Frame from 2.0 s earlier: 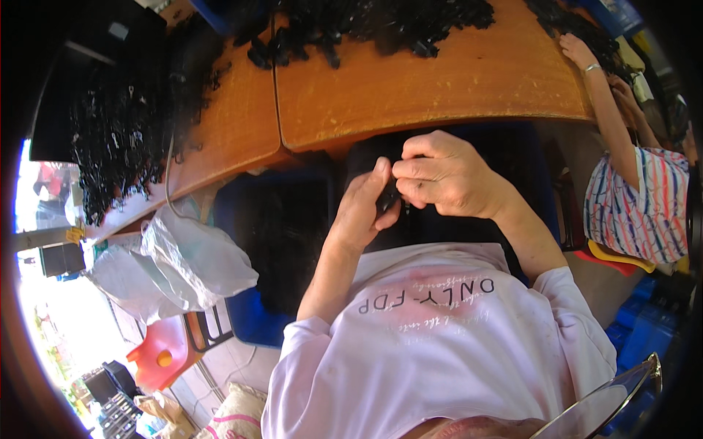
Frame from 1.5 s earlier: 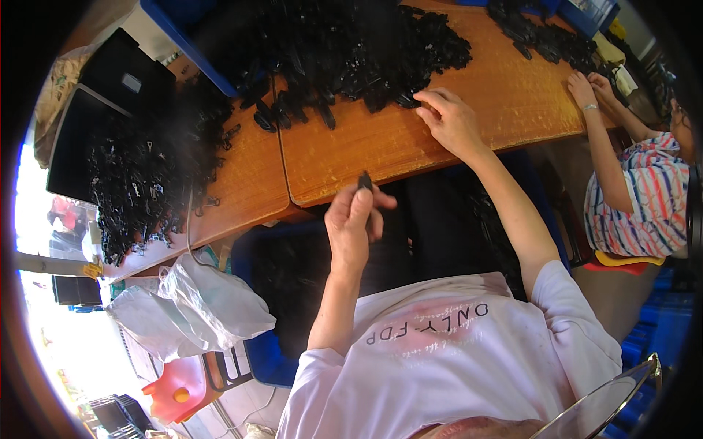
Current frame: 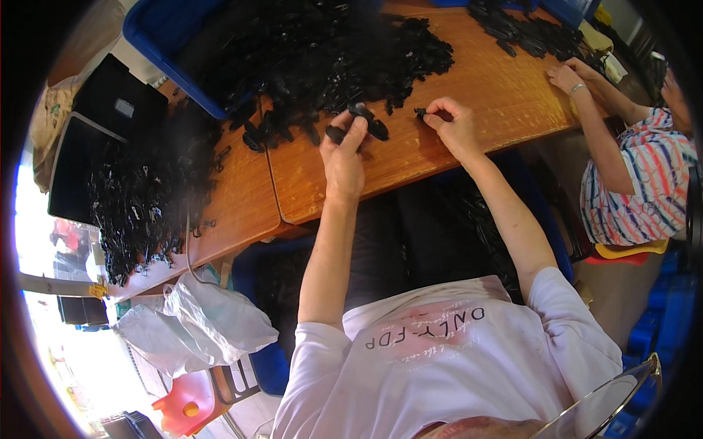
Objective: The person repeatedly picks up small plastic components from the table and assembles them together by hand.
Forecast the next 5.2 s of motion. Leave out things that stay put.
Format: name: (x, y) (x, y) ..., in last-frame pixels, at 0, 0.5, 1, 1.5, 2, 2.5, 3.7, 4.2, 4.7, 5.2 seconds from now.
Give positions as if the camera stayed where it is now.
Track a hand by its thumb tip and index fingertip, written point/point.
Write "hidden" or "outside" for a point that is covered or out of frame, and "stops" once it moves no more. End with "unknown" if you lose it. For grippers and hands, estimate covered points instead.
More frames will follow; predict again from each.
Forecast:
black plastic clip body: (335, 134) (352, 183) (362, 207) (370, 241) (385, 265) (383, 258) hidden hidden hidden hidden
black plastic clip body: (369, 121) (378, 197) (379, 234) hidden hidden hidden hidden hidden hidden hidden
small black plastic insert: (422, 113) (390, 181) hidden hidden hidden hidden hidden hidden hidden hidden
small black plastic insert: hidden (423, 120) (423, 120) (423, 120) (423, 120) hidden (399, 129) (409, 140) (375, 213) hidden
bunch of black plastic clips: hidden hidden hidden hidden hidden hidden (265, 148) (326, 211) (370, 226) (368, 228)
left hand: (357, 118)/(357, 110) (370, 175)/(385, 178) (383, 203)/(388, 203) (396, 246)/(400, 240) (407, 272)/(411, 264) (406, 260)/(407, 251) (267, 154)/(255, 155) (312, 199)/(328, 189) (371, 217)/(378, 201) (375, 220)/(381, 207)
right hand: (424, 116)/(425, 112) (401, 180)/(399, 175) (414, 230)/(409, 227) (410, 261)/(409, 253) (396, 263)/(398, 257) (398, 147)/(407, 130) (409, 128)/(407, 121) (412, 139)/(414, 134) (389, 217)/(386, 212) (395, 235)/(389, 224)

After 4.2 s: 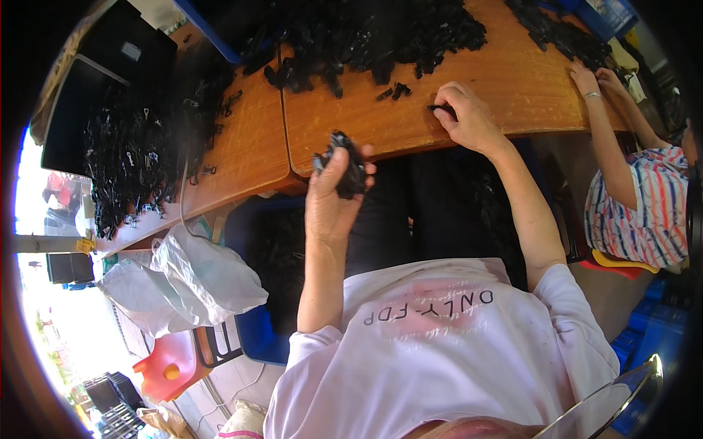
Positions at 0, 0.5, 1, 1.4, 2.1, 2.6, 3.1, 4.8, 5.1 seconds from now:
small black plastic insert: (436, 108) (402, 172) hidden hidden hidden hidden hidden hidden hidden
bunch of black plastic clips: (344, 165) (388, 187) (386, 189) (327, 236) hidden hidden hidden hidden hidden
black plastic clip body: hidden hidden hidden hidden hidden hidden (287, 76) (393, 222) (391, 214)
left hand: (330, 150)/(348, 143) (391, 178)/(398, 163) (395, 181)/(401, 169) (339, 229)/(338, 222) (298, 73)/(275, 70) (301, 92)/(291, 88) (308, 98)/(297, 81) (393, 189)/(413, 206) (385, 183)/(407, 204)
right hand: (439, 108)/(441, 103) (412, 179)/(413, 173) (415, 200)/(412, 187) (395, 201)/(388, 183) (410, 93)/(414, 84) (410, 88)/(411, 82) (407, 93)/(409, 93) (416, 211)/(404, 211) (415, 209)/(406, 204)

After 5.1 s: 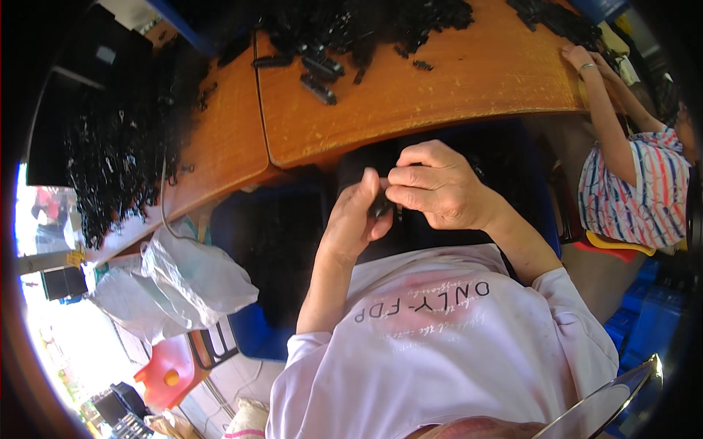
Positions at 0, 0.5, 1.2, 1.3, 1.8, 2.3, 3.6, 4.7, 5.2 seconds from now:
black plastic clip body: (379, 203) (315, 139) (320, 117) (330, 129) (331, 167) (304, 162) (337, 168) (360, 187) (304, 242)
black plastic clip body: (317, 89) (317, 89) (350, 109) (364, 121) (363, 146) (327, 145) (361, 147) (372, 185) hidden
small black plastic insert: (423, 66) (419, 65) (395, 87) (372, 110) (377, 152) hidden hidden hidden hidden
left hand: (372, 170)/(396, 191) (318, 137)/(321, 134) (333, 117)/(326, 98) (350, 133)/(345, 115) (362, 155)/(359, 134) (333, 141)/(334, 132) (357, 154)/(358, 140) (389, 194)/(392, 183) (315, 246)/(307, 222)
right hand: (405, 197)/(395, 192) (429, 70)/(426, 63) (409, 89)/(408, 84) (387, 109)/(387, 104) (388, 158)/(386, 155) (372, 162)/(360, 147) (401, 144)/(397, 138) (405, 188)/(398, 177) (388, 122)/(385, 114)

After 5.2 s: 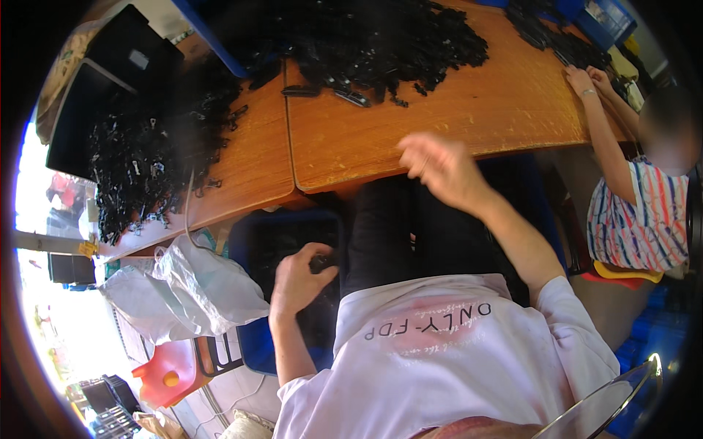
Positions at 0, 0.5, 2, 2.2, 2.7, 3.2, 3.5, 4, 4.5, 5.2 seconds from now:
black plastic clip body: (351, 98) (351, 98) (387, 204) (368, 199) hidden hidden hidden hidden hidden hidden
small black plastic insert: hidden (412, 94) (404, 205) hidden hidden hidden hidden hidden hidden hidden
bunch of black plastic clips: hidden hidden hidden hidden (297, 92) (342, 161) (383, 199) (395, 222) (392, 228) (412, 243)
small black plastic insert: hidden hidden hidden hidden (390, 101) (418, 144) (426, 185) (410, 203) hidden hidden
left hand: (331, 268)/(325, 245) (345, 96)/(344, 79) (395, 209)/(404, 186) (383, 200)/(390, 187) (300, 95)/(294, 80) (332, 147)/(345, 140) (382, 191)/(389, 178) (396, 201)/(408, 195) (400, 204)/(410, 212) (421, 230)/(426, 236)
right hand: (406, 157)/(404, 148) (417, 95)/(417, 89) (414, 221)/(415, 217) (400, 231)/(400, 225) (398, 105)/(397, 98) (419, 149)/(428, 146) (432, 190)/(430, 186) (420, 213)/(422, 212) (424, 222)/(421, 223) (541, 431)/(554, 428)

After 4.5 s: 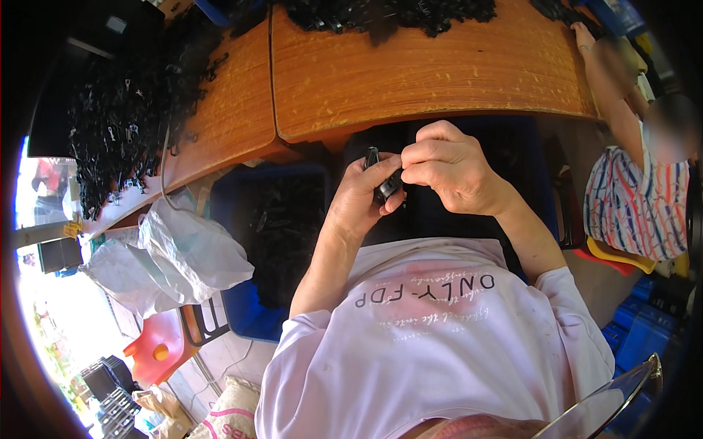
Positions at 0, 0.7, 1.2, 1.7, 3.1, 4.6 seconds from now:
bunch of black plastic clips: (383, 180) (404, 198) hidden hidden (339, 121) (401, 155)
left hand: (394, 154)/(404, 163) (415, 184)/(419, 192) (432, 182)/(433, 194) (453, 157)/(453, 163) (364, 116)/(359, 102) (404, 142)/(410, 130)
right hand: (420, 174)/(417, 175) outside unknown

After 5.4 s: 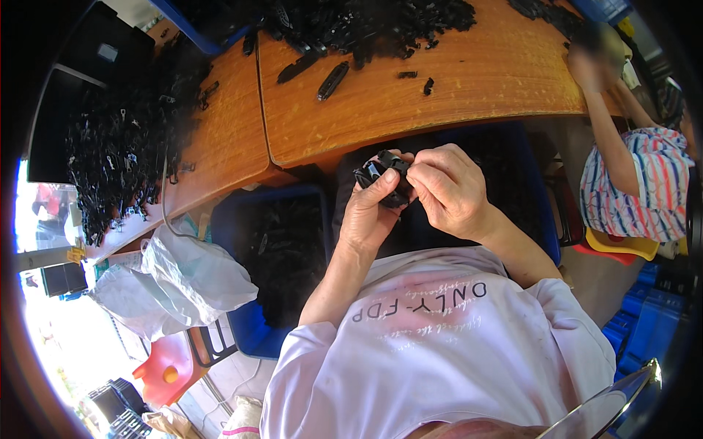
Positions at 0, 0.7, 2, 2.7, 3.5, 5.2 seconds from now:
bunch of black plastic clips: (384, 178) (384, 199) hidden hidden hidden hidden
black plastic clip body: (333, 80) (333, 80) (334, 73) (393, 163) (383, 215) (305, 167)
black plastic clip body: (297, 68) (297, 68) (297, 68) (297, 68) (297, 68) (345, 147)
small black plastic insert: (428, 86) (428, 86) (432, 104) (405, 169) hidden hidden
small black plastic insert: (408, 75) (408, 75) (408, 75) (408, 75) (408, 75) (404, 90)
left hand: (392, 171)/(393, 153) (394, 174)/(401, 179) (334, 81)/(324, 60) (385, 167)/(394, 150) (381, 182)/(397, 194) (335, 147)/(337, 133)
right hand: (415, 178)/(415, 172) (420, 193)/(413, 194) (445, 112)/(441, 107) (410, 175)/(414, 169) (415, 211)/(410, 209) (411, 94)/(413, 93)

